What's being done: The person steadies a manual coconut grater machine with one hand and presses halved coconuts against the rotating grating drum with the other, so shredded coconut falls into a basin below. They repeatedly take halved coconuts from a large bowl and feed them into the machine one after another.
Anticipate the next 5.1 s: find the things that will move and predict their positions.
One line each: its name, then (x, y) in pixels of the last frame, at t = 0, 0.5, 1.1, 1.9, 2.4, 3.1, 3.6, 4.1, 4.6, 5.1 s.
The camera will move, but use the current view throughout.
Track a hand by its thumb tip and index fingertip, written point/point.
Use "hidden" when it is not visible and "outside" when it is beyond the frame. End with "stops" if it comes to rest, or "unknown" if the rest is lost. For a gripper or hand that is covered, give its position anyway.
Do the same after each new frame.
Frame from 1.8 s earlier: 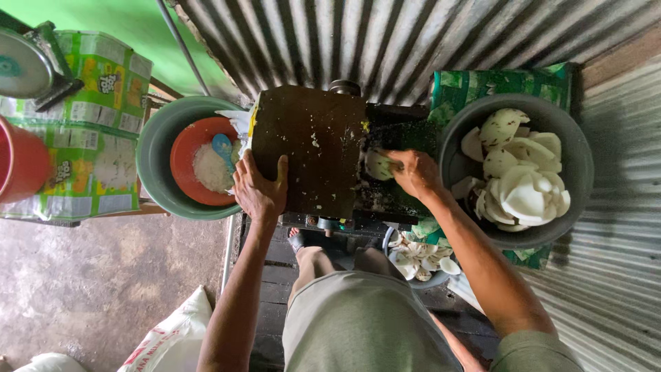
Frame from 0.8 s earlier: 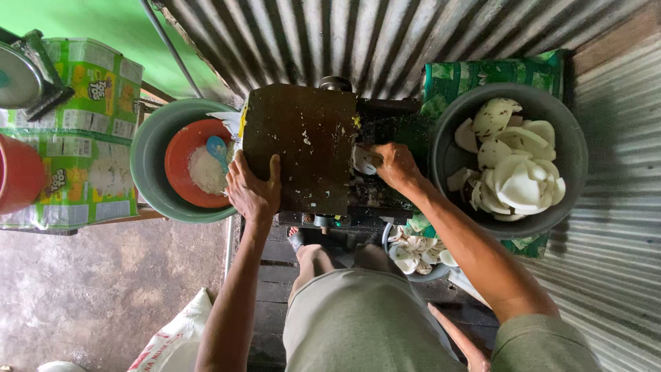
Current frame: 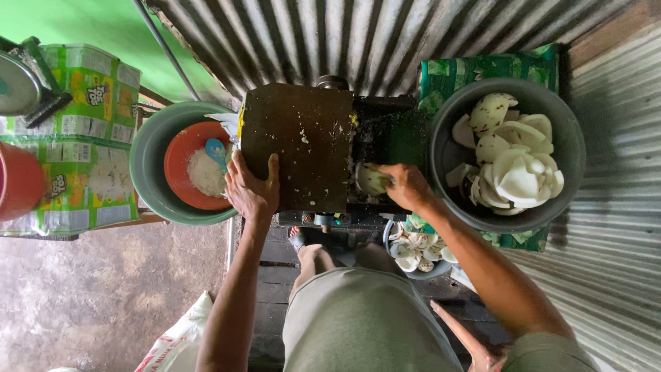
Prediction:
white coconut piece: (371, 179) (359, 175) (362, 168) (360, 135) (358, 159) (356, 157) stops
right hand: (384, 180)/(369, 165) (374, 181)/(362, 167) (367, 166)/(364, 153) (372, 130)/(369, 123) (364, 155)/(363, 146) (368, 148)/(365, 145) (370, 158)/(369, 147) (376, 164)/(364, 152) (373, 153)/(365, 148) (368, 145)/(360, 138)

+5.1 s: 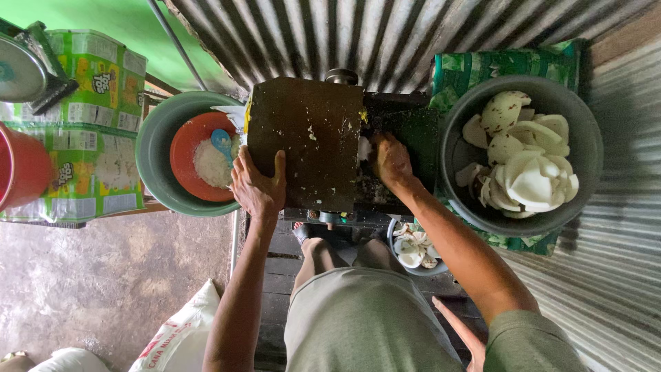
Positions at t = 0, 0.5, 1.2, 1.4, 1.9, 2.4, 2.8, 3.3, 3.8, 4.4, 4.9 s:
white coconut piece: (365, 149) (363, 150) (361, 150) (360, 149) (353, 151) (347, 153) (347, 153) hidden hidden hidden hidden
white coconut piece: (533, 186) (533, 186) (533, 186) (533, 186) (533, 186) (519, 178) (528, 181) (424, 145) (383, 155) (376, 155) (372, 155)
left hand: (283, 152)/(243, 145) (282, 153)/(242, 145) (282, 153)/(242, 145) (281, 153)/(242, 145) (271, 153)/(233, 144) (261, 152)/(224, 145) (261, 151)/(228, 145) (276, 150)/(241, 143) (282, 151)/(243, 144) stops
right hand: (376, 141)/(368, 134) (379, 153)/(367, 144) (376, 137)/(380, 149) (377, 136)/(379, 144) (367, 143)/(364, 146) (499, 200)/(505, 174) (520, 184)/(517, 178) (439, 137)/(434, 122) (392, 160)/(394, 133) (385, 157)/(385, 136) (380, 158)/(380, 139)

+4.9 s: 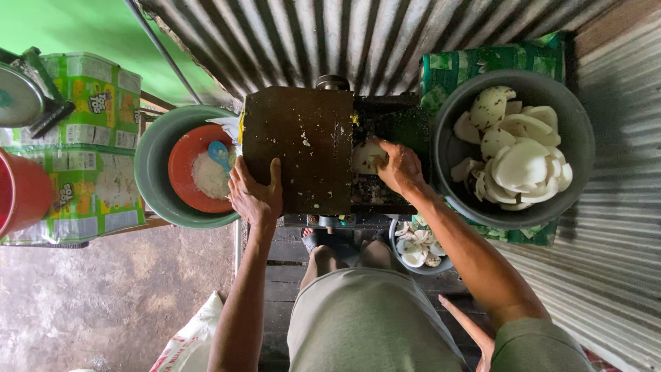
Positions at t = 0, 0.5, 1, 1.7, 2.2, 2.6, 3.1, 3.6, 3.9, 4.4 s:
right hand: (376, 159)/(375, 140) (372, 164)/(372, 147) (371, 159)/(370, 141) (379, 167)/(378, 158) (383, 161)/(382, 161) (380, 164)/(376, 159) (378, 164)/(373, 162) (363, 162)/(361, 153) (377, 155)/(365, 146) (368, 155)/(366, 152)

